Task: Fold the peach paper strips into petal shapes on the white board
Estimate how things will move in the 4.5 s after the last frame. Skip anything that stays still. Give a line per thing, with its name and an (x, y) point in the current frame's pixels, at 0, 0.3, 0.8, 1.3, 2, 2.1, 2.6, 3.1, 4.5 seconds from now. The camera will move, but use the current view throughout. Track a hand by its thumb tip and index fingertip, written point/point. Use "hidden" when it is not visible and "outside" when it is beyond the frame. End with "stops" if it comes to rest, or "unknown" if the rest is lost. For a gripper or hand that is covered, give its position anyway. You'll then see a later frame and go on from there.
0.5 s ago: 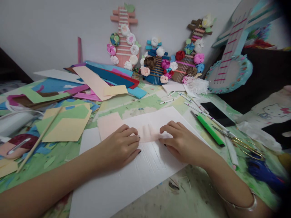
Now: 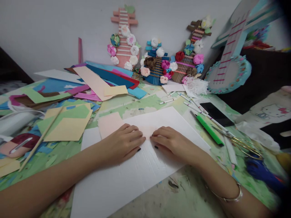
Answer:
peach paper strip (folded petal): (147, 132) (147, 133) (148, 134) (147, 135) (149, 136) (148, 136) (149, 138) (148, 137) (147, 135)
left hand: (140, 146)/(147, 141) (140, 145)/(144, 143) (139, 144)/(141, 144) (139, 146)/(145, 129) (144, 149)/(143, 149) (142, 144)/(141, 146) (145, 142)/(140, 144) (142, 139)/(143, 141) (138, 136)/(138, 139)
right hand: (157, 143)/(150, 142) (159, 143)/(152, 143) (162, 146)/(162, 150) (153, 168)/(137, 157) (159, 137)/(154, 139) (159, 138)/(155, 140) (159, 139)/(156, 142) (159, 143)/(157, 140) (159, 136)/(158, 137)

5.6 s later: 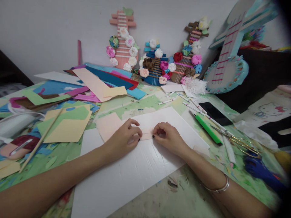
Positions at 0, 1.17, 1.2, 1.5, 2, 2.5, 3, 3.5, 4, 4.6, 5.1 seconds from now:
left hand: (136, 137)/(140, 138) (139, 145)/(141, 146) (139, 145)/(140, 147) (137, 145)/(137, 149) (139, 137)/(140, 130) (139, 138)/(135, 139) (141, 136)/(141, 132) (137, 135)/(140, 125) (143, 134)/(143, 131) (146, 136)/(143, 133) (142, 133)/(145, 127)
right hand: (158, 136)/(154, 136) (159, 145)/(159, 147) (160, 145)/(160, 148) (161, 144)/(163, 148) (151, 138)/(154, 131) (149, 143)/(148, 129) (152, 137)/(152, 131) (157, 138)/(152, 128) (153, 140)/(147, 127) (149, 137)/(149, 135) (156, 134)/(151, 128)

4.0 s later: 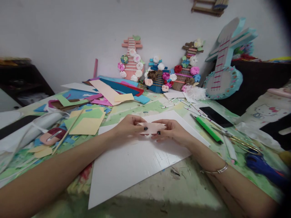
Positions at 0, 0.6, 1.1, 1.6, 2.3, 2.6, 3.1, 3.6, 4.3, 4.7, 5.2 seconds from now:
left hand: (148, 128)/(148, 127) (151, 130)/(149, 129) (148, 126)/(150, 122) (146, 128)/(149, 125) (147, 124)/(147, 127) (150, 126)/(146, 121) (150, 128)/(149, 128) (151, 129)/(149, 130) (147, 124)/(145, 122) (151, 126)/(147, 125) (150, 128)/(148, 127)
right hand: (157, 133)/(152, 124) (154, 129)/(154, 130) (160, 127)/(155, 123) (163, 129)/(161, 127) (162, 125)/(160, 129) (156, 126)/(157, 122) (155, 128)/(157, 125) (154, 129)/(153, 127) (160, 125)/(161, 124) (153, 129)/(153, 129) (154, 129)/(153, 130)

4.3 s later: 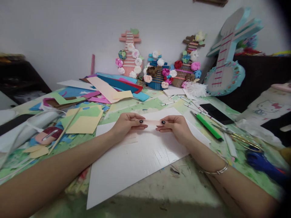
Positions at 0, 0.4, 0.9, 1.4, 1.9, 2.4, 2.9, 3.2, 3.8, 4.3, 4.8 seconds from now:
peach paper strip (folded petal): (152, 123) (150, 126) (150, 127) (152, 125) (150, 129) (151, 125) (153, 130) (155, 127) (151, 125) stops
left hand: (146, 122)/(145, 119) (150, 124)/(146, 123) (149, 126)/(148, 125) (148, 123)/(145, 123) (149, 126)/(147, 127) (145, 119)/(142, 118) (150, 136)/(155, 122) (146, 132)/(156, 128) (147, 126)/(150, 126) (150, 128)/(150, 124) (148, 126)/(145, 124)
right hand: (159, 123)/(161, 122) (152, 127)/(153, 126) (153, 127)/(153, 128) (159, 122)/(158, 122) (153, 128)/(153, 130) (160, 125)/(160, 126) (160, 129)/(155, 124) (160, 129)/(156, 124) (158, 129)/(155, 126) (154, 129)/(151, 128) (155, 129)/(153, 126)

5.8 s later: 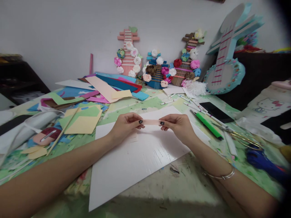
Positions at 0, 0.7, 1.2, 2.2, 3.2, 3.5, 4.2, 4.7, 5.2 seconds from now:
peach paper strip (folded petal): (151, 122) (152, 122) (150, 127) (170, 115) stops
peach paper piece: (131, 139) (131, 139) (131, 139) (133, 123) (147, 122) (152, 128) (152, 133) (153, 136) (153, 136)
left hand: (145, 122)/(143, 121) (147, 122)/(143, 121) (148, 129)/(147, 126) (134, 132)/(132, 135) (151, 137)/(153, 136) (144, 135)/(149, 138) (145, 132)/(149, 137) (150, 135)/(150, 131) (151, 136)/(151, 133)
right hand: (159, 122)/(159, 122) (162, 121)/(160, 121) (152, 129)/(151, 126) (175, 112)/(175, 111) (156, 132)/(154, 135) (165, 134)/(160, 136) (162, 133)/(155, 138) (159, 136)/(155, 133) (158, 138)/(155, 135)

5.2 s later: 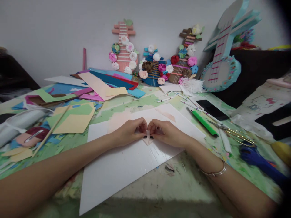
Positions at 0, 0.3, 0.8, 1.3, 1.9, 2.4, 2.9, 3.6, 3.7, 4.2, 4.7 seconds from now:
left hand: (146, 135)/(146, 132) (145, 135)/(146, 132) (143, 134)/(145, 135) (144, 143)/(148, 145) (141, 143)/(149, 144) (145, 135)/(147, 136) (144, 135)/(146, 135) stops
right hand: (153, 136)/(150, 133) (153, 136)/(150, 134) (154, 136)/(148, 138) (154, 136)/(148, 139) (154, 136)/(150, 134) (155, 137)/(154, 136) stops

